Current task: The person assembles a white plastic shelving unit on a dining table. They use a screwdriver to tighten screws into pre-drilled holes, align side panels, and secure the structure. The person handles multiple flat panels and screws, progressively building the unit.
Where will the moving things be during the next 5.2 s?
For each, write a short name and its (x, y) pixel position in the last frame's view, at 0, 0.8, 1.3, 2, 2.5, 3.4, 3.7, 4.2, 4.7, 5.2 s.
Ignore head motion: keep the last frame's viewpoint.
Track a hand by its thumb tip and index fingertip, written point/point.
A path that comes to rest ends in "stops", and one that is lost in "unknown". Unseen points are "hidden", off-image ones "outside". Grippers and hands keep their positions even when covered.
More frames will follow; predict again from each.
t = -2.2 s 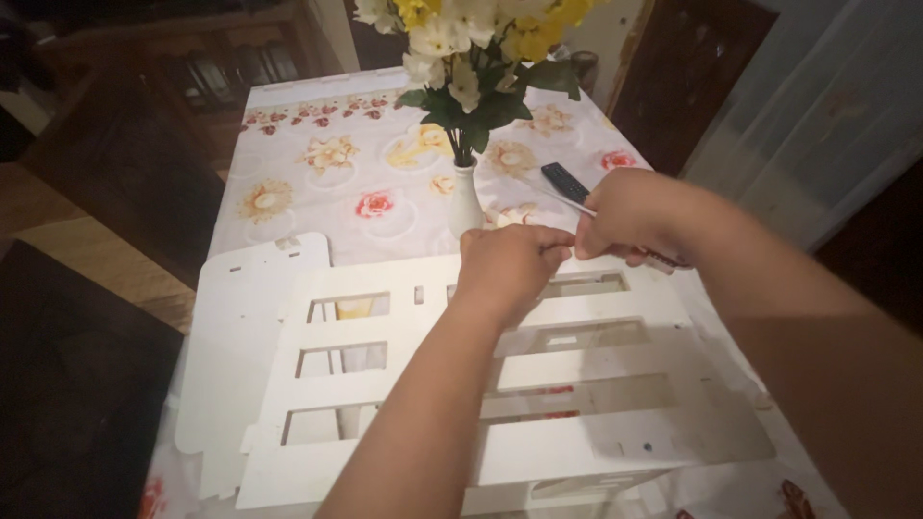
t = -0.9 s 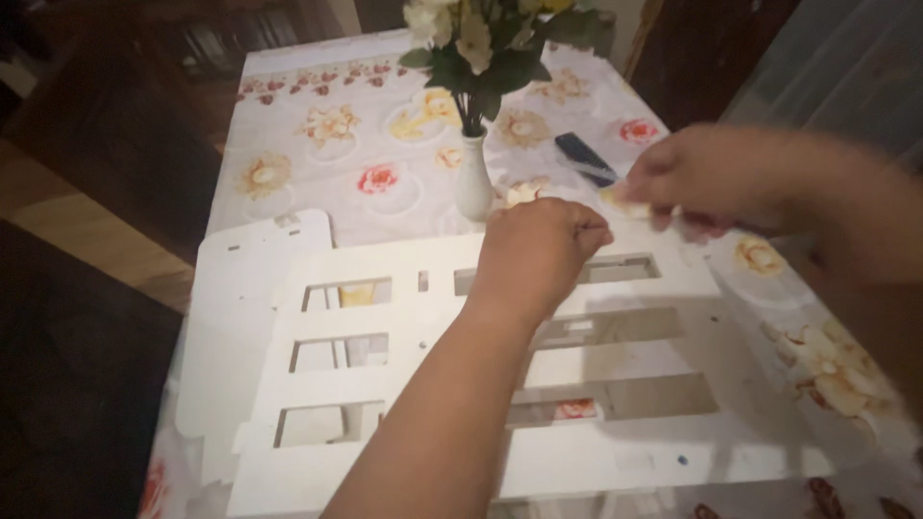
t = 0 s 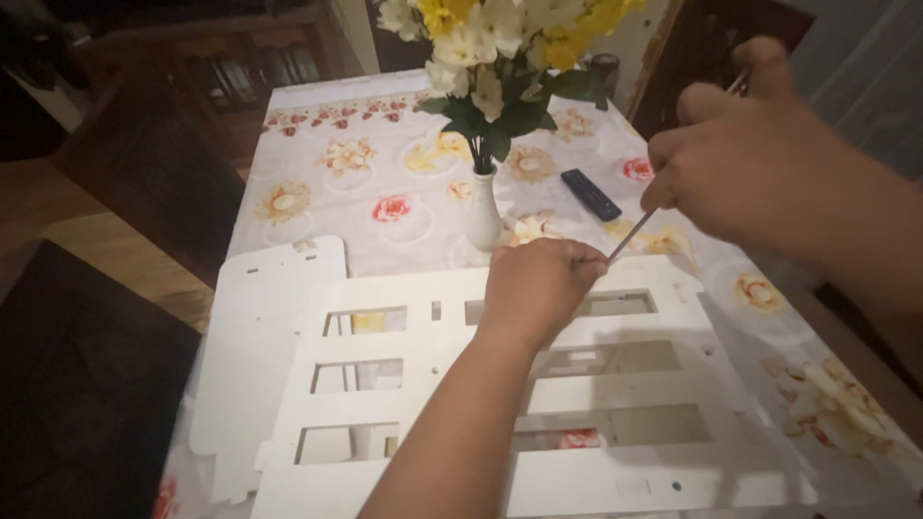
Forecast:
red, white and blue screwdriver: (672, 185) (649, 177) (644, 184) (633, 174) (625, 167) (622, 135) (620, 158) (637, 152) (637, 147) (636, 166)
right hand: (688, 189)/(664, 209) (649, 218)/(648, 231) (651, 200)/(627, 185) unknown

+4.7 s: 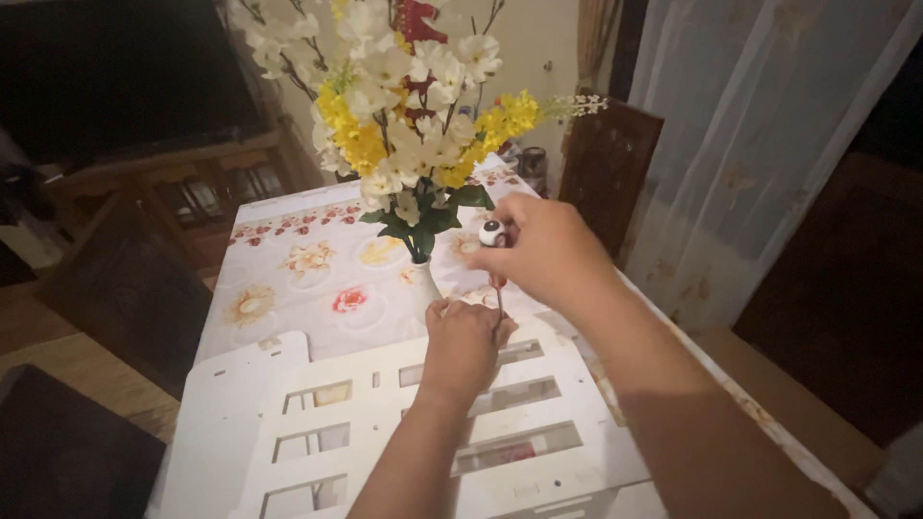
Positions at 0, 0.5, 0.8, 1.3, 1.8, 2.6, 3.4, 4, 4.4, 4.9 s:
red, white and blue screwdriver: (495, 251) (494, 264) (489, 276) (499, 271) stops
right hand: (478, 262)/(494, 227) (500, 244)/(479, 214) (458, 243)/(502, 241) (485, 259)/(519, 243) (513, 254)/(488, 236) (499, 260)/(526, 242) (501, 248)/(526, 238) (495, 258)/(511, 241) (476, 241)/(511, 235) (477, 225)/(535, 232)

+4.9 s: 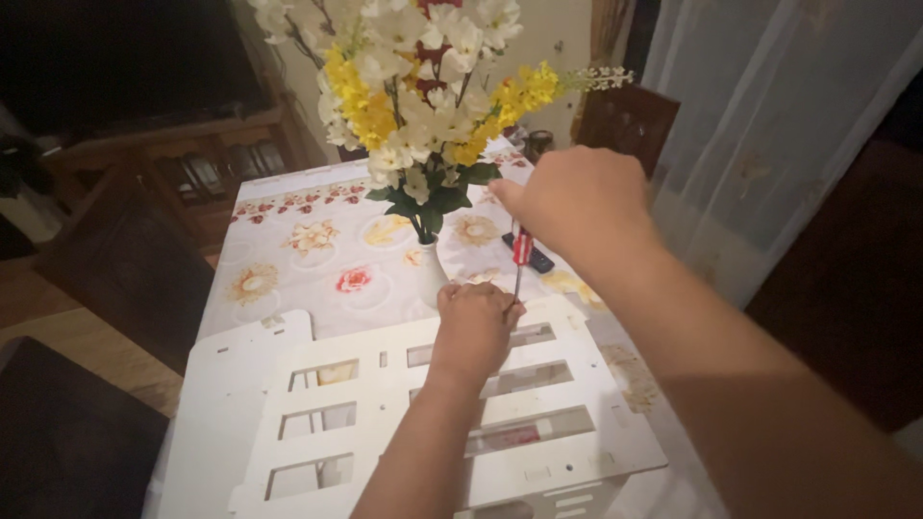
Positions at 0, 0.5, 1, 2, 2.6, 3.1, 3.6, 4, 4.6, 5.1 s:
right hand: (496, 198)/(556, 208) (500, 218)/(542, 217) (535, 230)/(503, 202) (493, 203)/(542, 202) (513, 224)/(542, 210) (512, 228)/(506, 195) (490, 206)/(532, 212) (517, 220)/(540, 201) (490, 218)/(516, 207) (500, 200)/(551, 197)

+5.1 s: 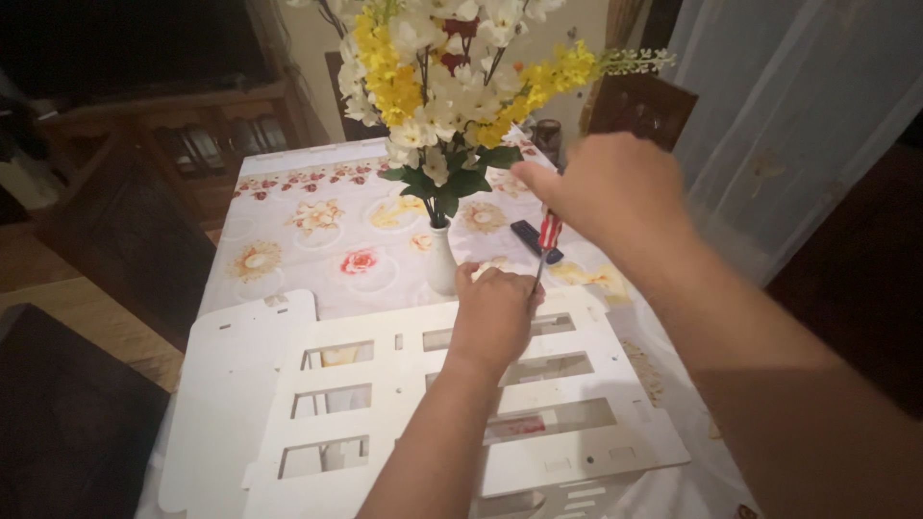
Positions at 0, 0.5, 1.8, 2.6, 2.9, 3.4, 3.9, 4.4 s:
right hand: (531, 184)/(582, 184) (534, 202)/(552, 183) (551, 205)/(531, 186) (543, 201)/(572, 185) (528, 201)/(561, 182) (536, 181)/(600, 191) (555, 200)/(557, 180) (547, 221)/(536, 165)

